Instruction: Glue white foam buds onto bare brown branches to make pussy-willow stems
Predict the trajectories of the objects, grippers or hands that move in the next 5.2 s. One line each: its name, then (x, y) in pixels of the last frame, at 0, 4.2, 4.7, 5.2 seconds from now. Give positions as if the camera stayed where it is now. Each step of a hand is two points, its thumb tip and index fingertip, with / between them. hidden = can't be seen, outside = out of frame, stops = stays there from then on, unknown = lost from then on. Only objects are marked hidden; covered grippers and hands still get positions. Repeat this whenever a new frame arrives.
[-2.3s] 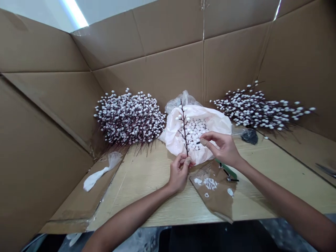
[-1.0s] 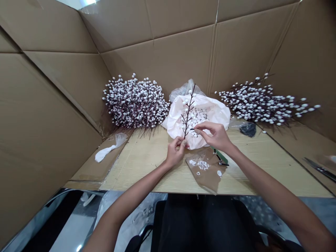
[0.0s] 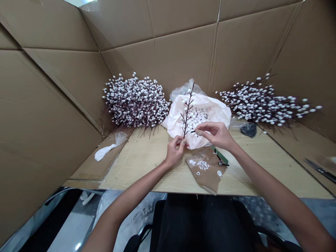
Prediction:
brown branch with white buds: (187, 112) (182, 95) (179, 98) (179, 101)
short black glue applicator stick: (193, 132) (225, 172) stops
left hand: (187, 140)/(185, 143) (185, 122)/(185, 125) (186, 125)/(185, 127) (187, 128)/(188, 130)

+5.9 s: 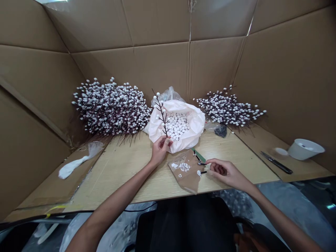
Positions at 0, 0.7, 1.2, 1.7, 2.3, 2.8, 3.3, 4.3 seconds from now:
brown branch with white buds: (163, 116) (168, 119) (168, 121) (173, 121) stops
short black glue applicator stick: (204, 172) (206, 162) (181, 115) (183, 119) (182, 121) stops
left hand: (170, 139)/(171, 139) (172, 144)/(173, 148) stops
right hand: (210, 171)/(205, 167) (208, 161)/(209, 164) (186, 118)/(186, 117) (186, 120)/(186, 119) (185, 123)/(184, 123) stops

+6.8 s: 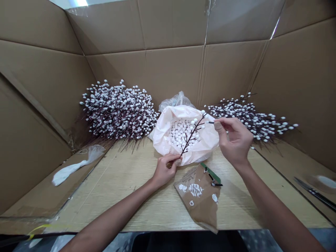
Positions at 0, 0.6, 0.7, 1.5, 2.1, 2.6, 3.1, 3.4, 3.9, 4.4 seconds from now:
short black glue applicator stick: (212, 122) (210, 123) (210, 123) (223, 116) (234, 113) (232, 112) (231, 112) (231, 113) (230, 113) (228, 113)
right hand: (216, 125)/(215, 123) (215, 126)/(213, 124) (215, 126)/(213, 124) (226, 120)/(225, 117) (237, 116)/(239, 114) (235, 118)/(235, 113) (234, 117)/(235, 114) (235, 118)/(234, 114) (233, 118)/(234, 113) (231, 119)/(232, 115)

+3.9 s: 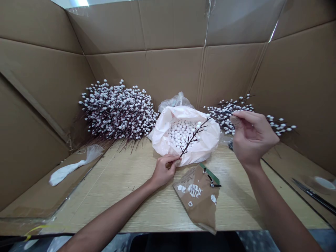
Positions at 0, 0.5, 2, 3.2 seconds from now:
brown branch with white buds: (194, 134) (194, 134) (193, 134) (188, 132)
short black glue applicator stick: (229, 114) (227, 114) (226, 113) (213, 174)
right hand: (232, 119)/(233, 114) (230, 119)/(231, 116) (230, 120)/(231, 115) (217, 172)/(216, 171)

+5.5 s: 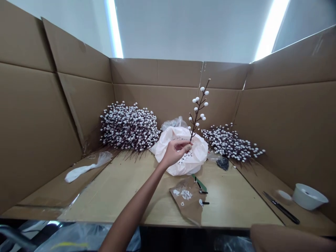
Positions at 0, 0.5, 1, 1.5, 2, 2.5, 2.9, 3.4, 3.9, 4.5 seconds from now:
brown branch with white buds: (197, 113) (190, 103) (180, 106) (172, 103) (172, 100) (175, 102) (175, 101) (178, 100) (189, 103) (193, 106)
left hand: (192, 146)/(193, 146) (193, 133)/(194, 134) (176, 124)/(178, 122) (175, 124)/(174, 122) (174, 122)/(173, 119) (175, 124)/(174, 121) (176, 124)/(174, 121) (177, 125)/(175, 123) (187, 130)/(183, 128) (190, 132)/(186, 128)

